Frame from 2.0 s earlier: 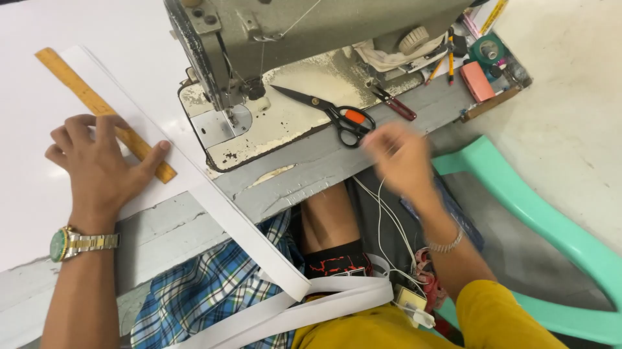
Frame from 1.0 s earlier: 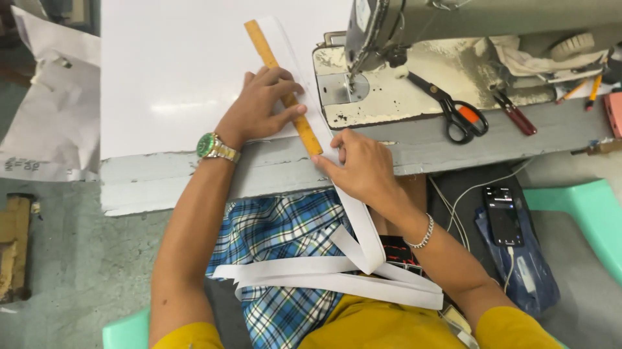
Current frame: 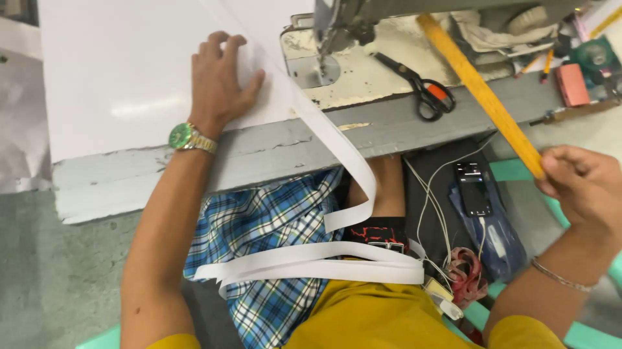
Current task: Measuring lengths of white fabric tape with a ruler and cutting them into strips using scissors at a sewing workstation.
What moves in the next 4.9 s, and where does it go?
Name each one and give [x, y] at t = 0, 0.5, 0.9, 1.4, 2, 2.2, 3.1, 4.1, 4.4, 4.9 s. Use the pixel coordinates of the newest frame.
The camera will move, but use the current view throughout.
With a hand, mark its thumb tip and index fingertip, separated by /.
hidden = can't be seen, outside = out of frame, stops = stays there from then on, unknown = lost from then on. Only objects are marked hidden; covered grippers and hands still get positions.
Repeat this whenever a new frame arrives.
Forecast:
yellow wooden ruler: [484, 97] [444, 59] [451, 59] stops
black tailor scissors: [415, 82] [415, 82] [415, 78] [438, 124] [382, 196] [368, 198] [337, 173] [341, 183] [356, 212] [366, 230]
white fabric tape strip: [306, 109] [271, 83] [268, 77] [268, 76] [268, 72] [273, 76] [277, 88] [279, 100] [297, 120] [316, 148]
left hand: [262, 72]/[244, 43] [248, 70]/[238, 44] [260, 73]/[250, 53] [262, 77]/[260, 63] [285, 107]/[260, 68] [287, 111]/[261, 68] [295, 127]/[260, 75] [267, 88]/[247, 76] [314, 198]/[313, 196] [345, 200]/[345, 205]
right hand: [544, 159]/[541, 165] [449, 103]/[460, 95] [423, 107]/[434, 89] [455, 148]/[449, 118] [382, 230]/[372, 206] [376, 223]/[361, 208] [344, 192]/[330, 182] [344, 206]/[336, 194] [364, 245]/[355, 224] [379, 270]/[366, 247]

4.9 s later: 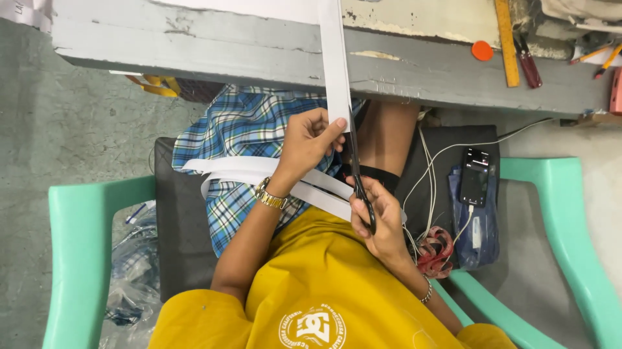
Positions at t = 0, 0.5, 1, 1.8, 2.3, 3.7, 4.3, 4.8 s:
white fabric tape strip: [334, 56] [339, 68] [341, 76] [339, 83] [340, 86] [344, 95] [349, 101] [348, 103]
left hand: [345, 121]/[344, 129] [350, 134]/[348, 141] [350, 141]/[348, 150] [350, 153]/[345, 167] [354, 158]/[349, 169] [346, 169]/[344, 167] [350, 167]/[349, 157] [349, 175]/[349, 162]

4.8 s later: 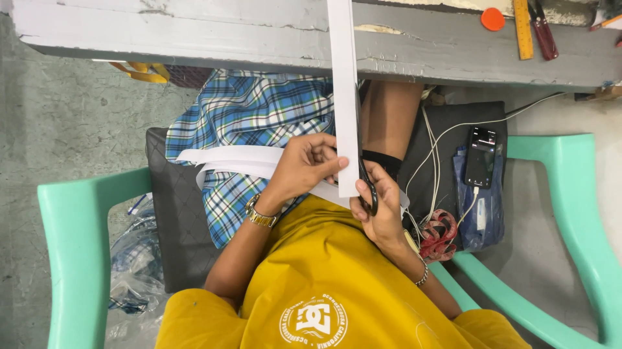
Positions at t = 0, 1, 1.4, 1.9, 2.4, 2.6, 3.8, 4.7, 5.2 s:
black tailor scissors: [361, 158] [360, 157] [362, 157] [366, 156] [369, 157] [368, 155] [357, 133] [330, 94] [337, 94]
white fabric tape strip: [345, 85] [346, 88] [347, 90] [355, 97] [356, 98] [356, 96] [329, 82] [308, 66] [316, 57]
left hand: [348, 162]/[348, 149] [347, 170]/[349, 159] [350, 181]/[353, 168] [355, 159]/[355, 151] [358, 167]/[359, 157] [358, 167]/[357, 156] [347, 148]/[344, 138] [315, 111]/[312, 104] [322, 90]/[314, 53]
right hand: [358, 179]/[353, 163] [356, 178]/[352, 163] [359, 177]/[352, 163] [363, 176]/[357, 162] [370, 178]/[361, 163] [368, 178]/[360, 164] [355, 152]/[348, 127] [337, 122]/[330, 109] [338, 120]/[331, 110]

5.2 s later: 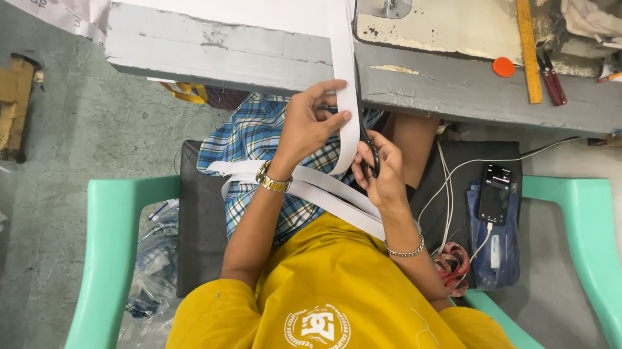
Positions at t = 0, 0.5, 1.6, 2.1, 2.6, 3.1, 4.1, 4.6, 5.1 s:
black tailor scissors: [361, 120] [361, 122] [364, 120] [363, 118] [365, 115] [369, 114] [374, 119] stops
white fabric tape strip: [346, 87] [346, 93] [351, 107] [351, 114] [350, 120] [355, 123] [362, 118] [361, 121] [361, 124]
left hand: [348, 115]/[344, 84] [348, 117]/[343, 87] [354, 136]/[351, 101] [353, 147]/[350, 111] [351, 155]/[350, 120] [363, 158]/[354, 110] [364, 137]/[359, 94] [364, 145]/[358, 102] [364, 151]/[359, 107]
right hand: [361, 142]/[354, 134] [356, 143]/[351, 134] [355, 137]/[351, 129] [354, 139]/[351, 130] [370, 137]/[360, 139] [380, 135]/[367, 133] [374, 141]/[365, 136] [368, 137]/[364, 131] [367, 137]/[363, 130]

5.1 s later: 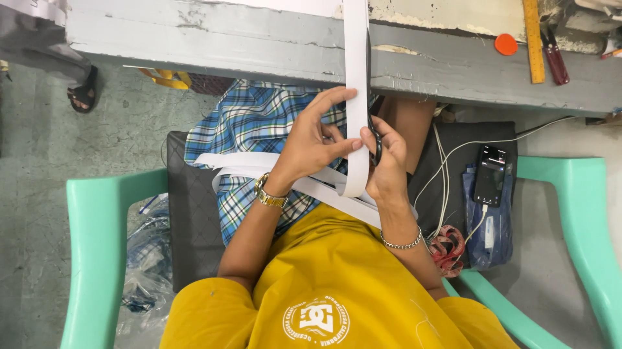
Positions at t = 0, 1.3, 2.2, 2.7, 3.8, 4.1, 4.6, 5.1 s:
black tailor scissors: [369, 104] [369, 117] [373, 114] stops
white fabric tape strip: [357, 111] [356, 115] [360, 114] [360, 115] [359, 123] stops
left hand: [360, 141]/[354, 93] [356, 113]/[351, 71] [363, 140]/[358, 92] [363, 149]/[360, 101] [360, 167]/[358, 116] [354, 124]/[355, 95] [358, 130]/[359, 93] [358, 138]/[360, 101]
right hand: [363, 125]/[358, 117] [361, 139]/[358, 128] [370, 138]/[365, 127] stops

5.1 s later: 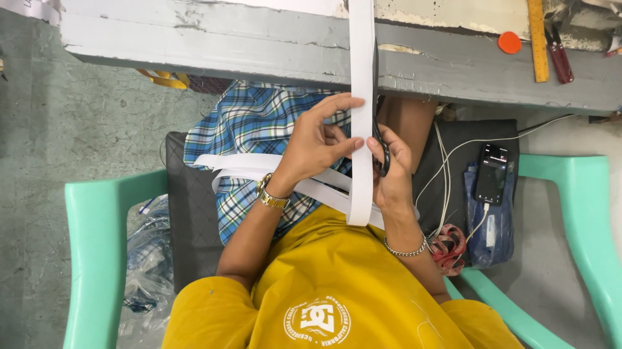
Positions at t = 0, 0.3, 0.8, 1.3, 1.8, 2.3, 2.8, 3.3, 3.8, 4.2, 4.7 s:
left hand: [360, 141]/[361, 103] [356, 146]/[356, 106] [349, 130]/[351, 102] [351, 139]/[354, 101] [348, 143]/[353, 105] [351, 157]/[355, 119] [354, 137]/[356, 102] [356, 146]/[360, 102] [357, 147]/[359, 103] [350, 125]/[353, 91] [354, 135]/[356, 100]
right hand: [371, 138]/[365, 128] [365, 141]/[361, 130] [359, 142]/[358, 130] [365, 135]/[359, 123] [359, 141]/[357, 130] [366, 133]/[360, 124] [361, 139]/[358, 129] [366, 134]/[361, 124] [362, 140]/[360, 128] [360, 144]/[358, 130] [362, 138]/[361, 127]

